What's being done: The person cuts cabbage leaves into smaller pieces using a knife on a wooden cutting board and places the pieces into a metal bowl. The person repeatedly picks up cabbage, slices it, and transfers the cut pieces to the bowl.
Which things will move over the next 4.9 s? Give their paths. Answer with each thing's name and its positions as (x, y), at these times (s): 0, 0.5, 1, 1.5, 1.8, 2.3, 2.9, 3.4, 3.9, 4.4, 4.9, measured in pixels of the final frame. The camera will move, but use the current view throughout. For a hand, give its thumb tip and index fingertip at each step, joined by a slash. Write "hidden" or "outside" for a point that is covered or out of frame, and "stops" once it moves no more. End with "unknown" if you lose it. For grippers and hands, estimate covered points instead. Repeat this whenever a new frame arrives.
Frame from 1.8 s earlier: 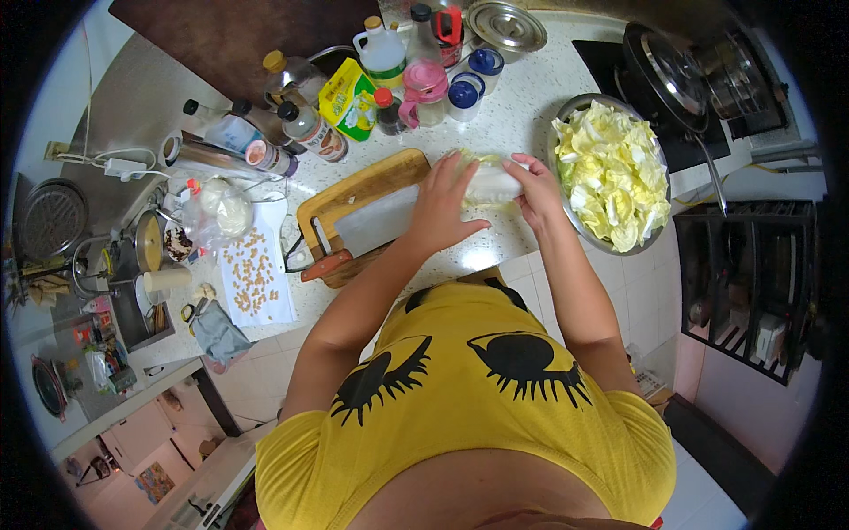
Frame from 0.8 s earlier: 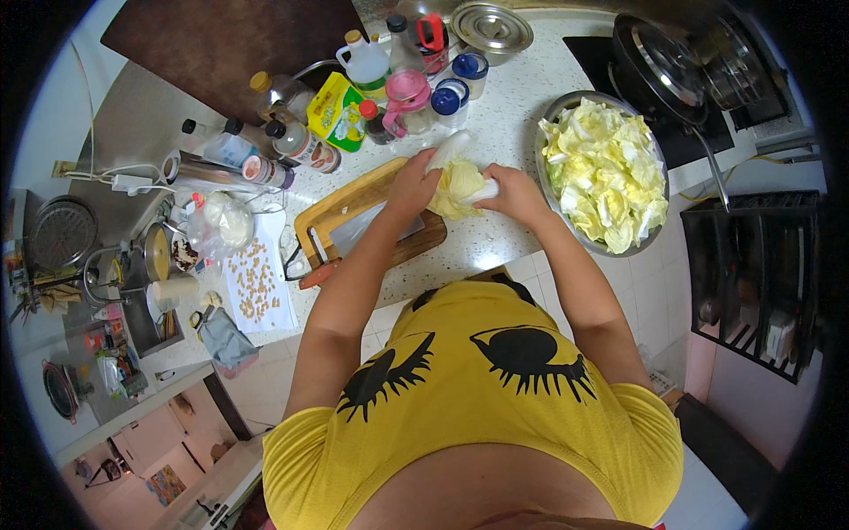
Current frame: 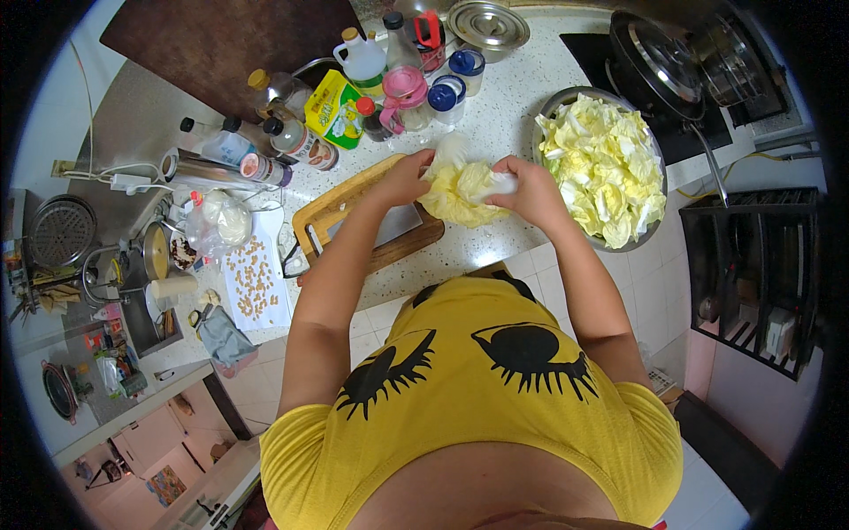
bunch of napa cabbage leaves: (451, 179) (446, 179) (441, 177) (447, 185) (446, 186) (447, 183) (426, 192) (412, 163) (371, 174) (354, 220) (379, 231)
bunch of napa cabbage leaves: hidden hidden hidden hidden hidden hidden hidden (465, 201) (484, 190) (463, 197) (444, 232)
left hand: (429, 187)/(442, 159) (424, 180)/(434, 156) (409, 179)/(418, 158) (414, 185)/(427, 157) (419, 182)/(428, 156) (414, 184)/(424, 157) (423, 169)/(408, 164) (389, 144)/(385, 152) (339, 159)/(338, 163) (331, 191)/(331, 195) (360, 193)/(363, 193)
right hand: (493, 200)/(500, 172) (495, 203)/(499, 178) (503, 215)/(503, 194) (493, 222)/(490, 202) (474, 247)/(465, 228) (479, 211)/(495, 167) (475, 226)/(463, 209) (485, 226)/(472, 212) (505, 201)/(511, 189) (474, 185)/(486, 157) (384, 182)/(387, 183)

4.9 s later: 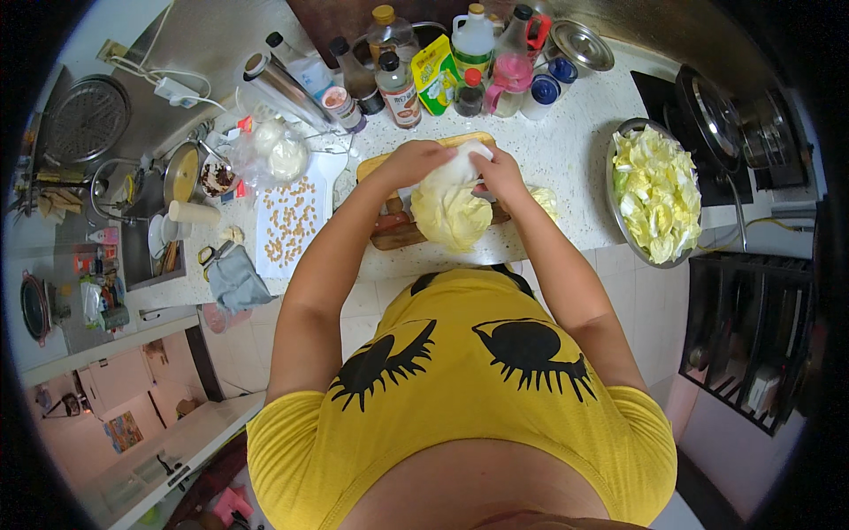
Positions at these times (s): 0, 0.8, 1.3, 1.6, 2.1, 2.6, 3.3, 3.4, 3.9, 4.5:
cleaver with wooden handle: (395, 217) (427, 202) (384, 198) (350, 187) (434, 193) (434, 191) (434, 177) (433, 177) (429, 178) (419, 183)
bunch of napa cabbage leaves: (452, 199) (485, 149) (460, 216) (446, 210) (440, 203) (437, 201) (436, 197) (435, 198) (440, 199) (461, 202)
left hand: (447, 156)/(444, 158) (389, 233)/(399, 207) (362, 240)/(363, 231) (346, 238)/(340, 225) (384, 249)/(385, 220) (392, 249)/(390, 224) (407, 232)/(403, 212) (408, 229)/(404, 210) (412, 235)/(404, 218) (418, 239)/(412, 228)
right hand: (472, 153)/(469, 155) (525, 143)/(517, 141) (497, 208)/(495, 199) (481, 193)/(478, 192) (469, 175)/(475, 181) (463, 176)/(473, 177) (460, 171)/(469, 173) (459, 170)/(468, 173) (464, 168)/(473, 171) (476, 164)/(482, 152)

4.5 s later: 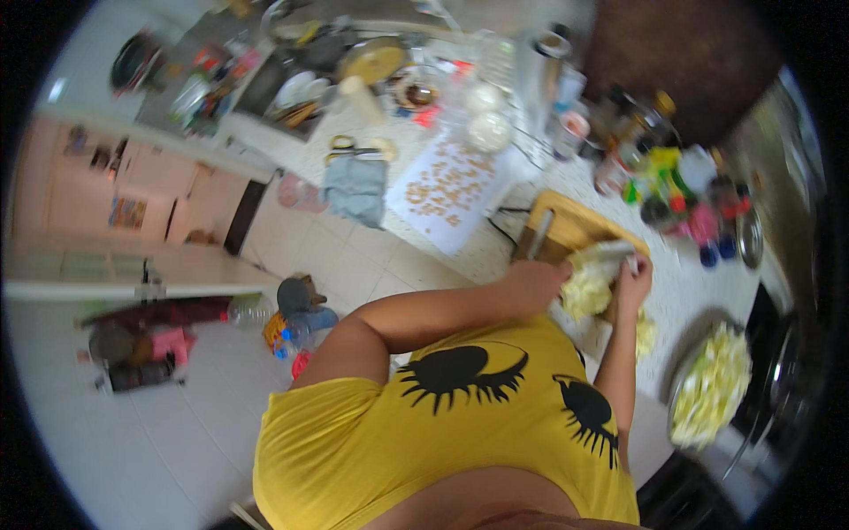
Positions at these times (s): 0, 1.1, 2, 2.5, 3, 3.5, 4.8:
cleaver with wooden handle: (597, 254) (597, 252) (592, 330) (594, 326) (620, 270) (620, 262) (588, 261)
bunch of napa cabbage leaves: (590, 281) (610, 255) (607, 278) (594, 290) (596, 270) (592, 274) (581, 282)
left hand: (556, 291)/(557, 278) (563, 280)/(573, 263) (562, 358)/(565, 345) (548, 359)/(555, 346) (565, 292)/(569, 279) (568, 263)/(572, 253) (540, 267)/(549, 251)
right hand: (624, 264)/(634, 258) (619, 241)/(610, 236) (627, 271)/(617, 266) (619, 278)/(616, 270) (625, 267)/(622, 266) (616, 273)/(612, 270) (602, 283)/(602, 277)

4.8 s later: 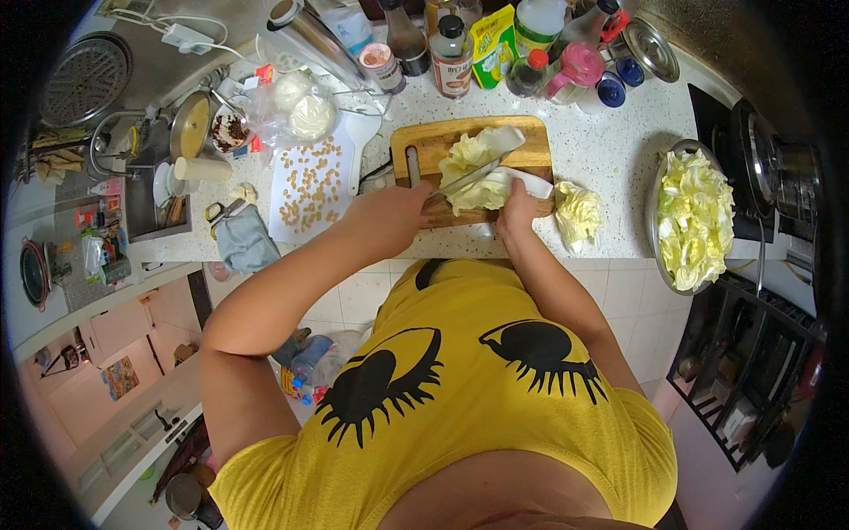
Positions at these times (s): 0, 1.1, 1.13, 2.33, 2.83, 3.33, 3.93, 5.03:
cleaver with wooden handle: (464, 182) (449, 188) (449, 188) (441, 170) (454, 164) (447, 166) (440, 165) (421, 186)
bunch of napa cabbage leaves: (491, 189) (494, 196) (494, 196) (512, 238) (504, 192) (518, 172) (515, 169) (491, 163)
cut strip of napa cabbage: (480, 147) (480, 147) (480, 147) (472, 128) (464, 101) stops
left hand: (416, 221)/(417, 197) (405, 224)/(403, 205) (405, 224)/(403, 205) (399, 210)/(396, 188) (412, 218)/(407, 190) (413, 218)/(406, 197) (407, 225)/(397, 201) (383, 250)/(375, 226)
right hand: (511, 179)/(510, 172) (515, 187)/(513, 175) (515, 188)/(513, 175) (535, 226)/(531, 213) (534, 188)/(526, 186) (559, 185)/(548, 179) (534, 217)/(537, 198) (493, 200)/(480, 165)

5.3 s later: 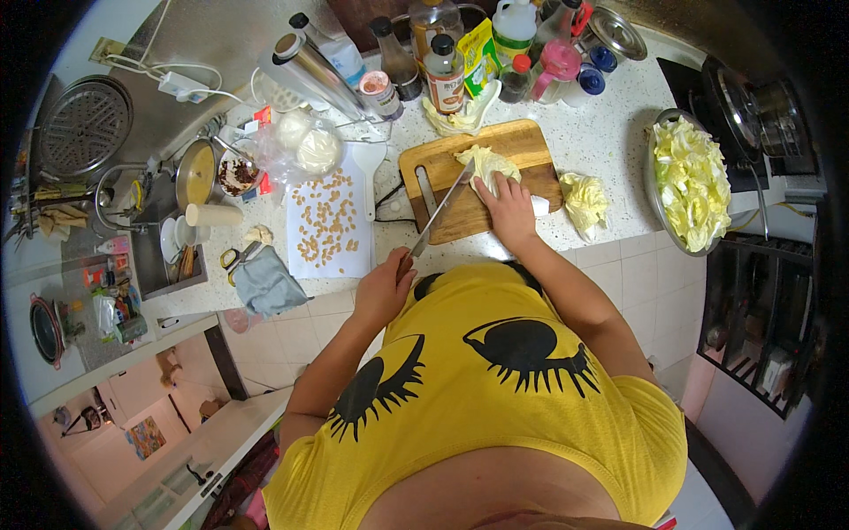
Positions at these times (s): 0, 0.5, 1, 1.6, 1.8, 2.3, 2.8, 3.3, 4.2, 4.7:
cleaver with wooden handle: (442, 209) (451, 215) (457, 221) (459, 219) (459, 216) (450, 203) (459, 188) (444, 181) stops
bunch of napa cabbage leaves: (495, 171) (495, 174) (497, 175) (500, 172) (503, 171) (518, 164) (546, 184) (540, 203) (537, 201) (533, 211)
small pale cabbage leaf piece: hidden hidden hidden hidden hidden hidden hidden hidden (509, 204) (476, 209)
left hand: (413, 273)/(405, 251) (420, 274)/(413, 255) (420, 276)/(416, 261) (425, 269)/(418, 257) (425, 266)/(418, 254) (410, 269)/(407, 246) (426, 232)/(429, 212) (529, 201)/(536, 175) (526, 185)/(526, 180) (507, 198)/(508, 186)
right hand: (497, 203)/(479, 179) (498, 206)/(492, 189) (496, 206)/(493, 191) (498, 206)/(495, 190) (501, 203)/(497, 186) (541, 186)/(536, 167) (565, 174)/(559, 168) (546, 196)/(540, 189) (542, 187)/(532, 181) (536, 195)/(528, 190)

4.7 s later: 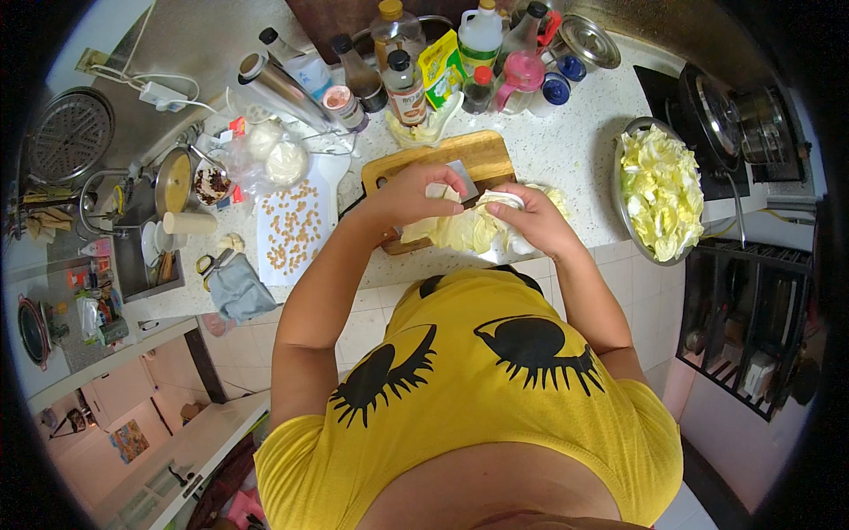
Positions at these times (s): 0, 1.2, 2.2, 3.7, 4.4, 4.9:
cleaver with wooden handle: (458, 178) hidden hidden (423, 198) (402, 206) (435, 215)
bunch of napa cabbage leaves: (486, 224) (601, 261) (557, 220) (479, 196) (488, 177) (481, 178)
small pale cabbage leaf piece: (427, 223) (653, 170) hidden hidden hidden hidden
left hand: (458, 211)/(461, 200) (645, 169)/(644, 158) (582, 210)/(580, 203) (410, 208)/(406, 190) (376, 249)/(379, 220) (391, 275)/(396, 251)
right hand: (488, 208)/(481, 203) (608, 271)/(604, 256) (577, 234)/(584, 209) (493, 212)/(493, 197) (496, 213)/(488, 194) (483, 213)/(479, 196)

